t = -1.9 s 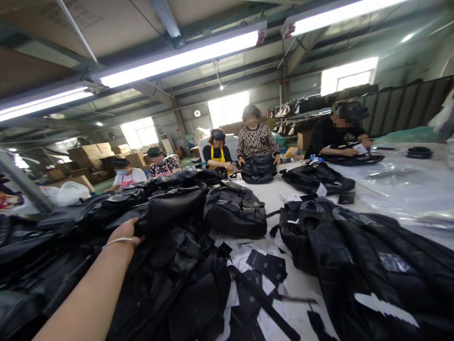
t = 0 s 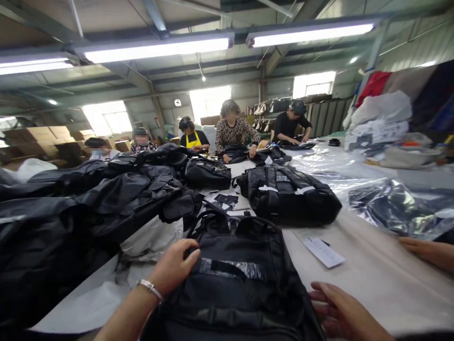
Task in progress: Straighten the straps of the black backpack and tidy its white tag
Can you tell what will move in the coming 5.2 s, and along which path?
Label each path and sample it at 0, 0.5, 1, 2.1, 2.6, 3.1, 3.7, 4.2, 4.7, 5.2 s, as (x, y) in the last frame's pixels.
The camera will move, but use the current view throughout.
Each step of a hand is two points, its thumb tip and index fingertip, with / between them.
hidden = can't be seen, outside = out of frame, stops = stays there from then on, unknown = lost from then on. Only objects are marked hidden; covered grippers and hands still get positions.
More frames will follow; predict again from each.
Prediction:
black backpack: (234, 284) (228, 290) (240, 308) hidden (244, 277) (241, 270) (245, 288) (238, 281) (226, 298) (231, 302)
left hand: (200, 257)/(202, 253) (167, 305)/(177, 279) (177, 332)/(184, 316) unknown
right hand: (315, 282)/(306, 286) (289, 286)/(282, 273) (301, 264)/(298, 262) unknown

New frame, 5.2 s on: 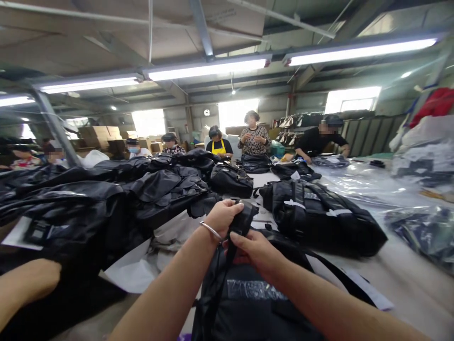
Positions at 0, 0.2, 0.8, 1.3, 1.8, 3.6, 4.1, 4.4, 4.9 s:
black backpack: (262, 298) (265, 303) (266, 306) (265, 299) (272, 294) (268, 301) (258, 303) (267, 301) (260, 304)
left hand: (247, 203)/(242, 208) (239, 230)/(239, 237) (223, 294)/(225, 316) (227, 279)/(225, 287) (242, 254)/(240, 260) (229, 314)/(237, 278) (234, 210)/(235, 214) (228, 214)/(231, 215) (230, 213)/(232, 214)
right hand: (231, 235)/(227, 237) (240, 229)/(237, 230) (248, 225)/(246, 229) (245, 226)/(243, 231) (243, 228)/(241, 236) (244, 210)/(246, 223) (222, 249)/(220, 235) (205, 272)/(202, 269) (203, 255)/(197, 256)

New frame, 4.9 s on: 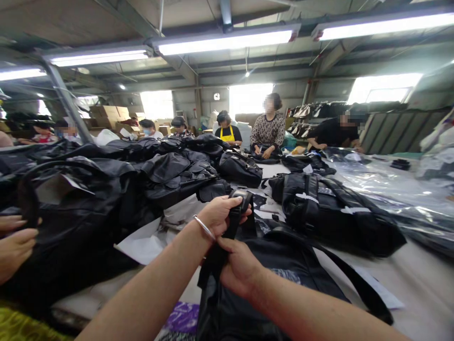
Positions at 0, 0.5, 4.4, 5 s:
black backpack: (273, 292) (275, 290) (277, 292) (281, 297)
left hand: (243, 200)/(246, 201) (226, 218)/(230, 226) (228, 265)/(225, 274) (230, 272)/(226, 286)
right hand: (215, 238)/(209, 239) (235, 255)/(234, 255) (244, 257)/(245, 264) unknown

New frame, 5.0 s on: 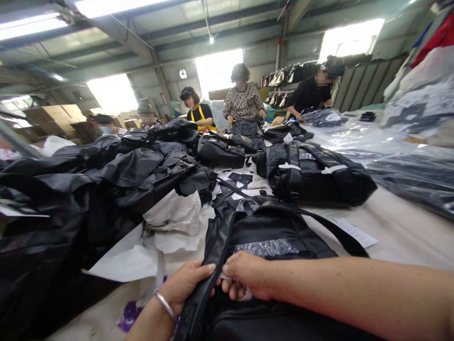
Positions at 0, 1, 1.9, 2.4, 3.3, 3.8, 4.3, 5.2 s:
black backpack: (273, 275) (271, 265) (254, 260) (266, 265) (266, 251) hidden hidden (261, 257)
white serrated tag strip: hidden (241, 300) (230, 277) (224, 274) (211, 266) (214, 266) stops
left hand: (219, 266)/(218, 280) (218, 268)/(213, 252) (211, 276)/(215, 273) (214, 271)/(216, 275) (213, 265)/(218, 267) unknown

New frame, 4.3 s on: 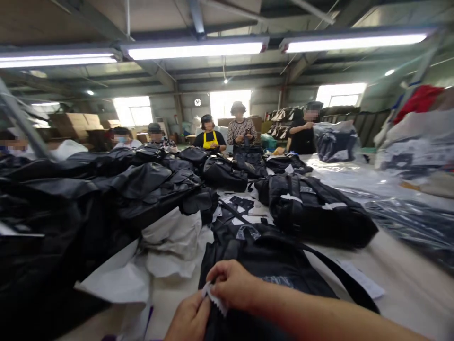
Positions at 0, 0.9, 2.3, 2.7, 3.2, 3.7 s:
white serrated tag strip: (215, 299) (214, 302) (215, 308) (214, 307) (215, 307) (217, 312)
right hand: (213, 296)/(205, 286) (214, 297)/(207, 289) (215, 300)/(205, 294) (212, 295)/(208, 297) (206, 279)/(204, 286) (213, 303)/(211, 303)

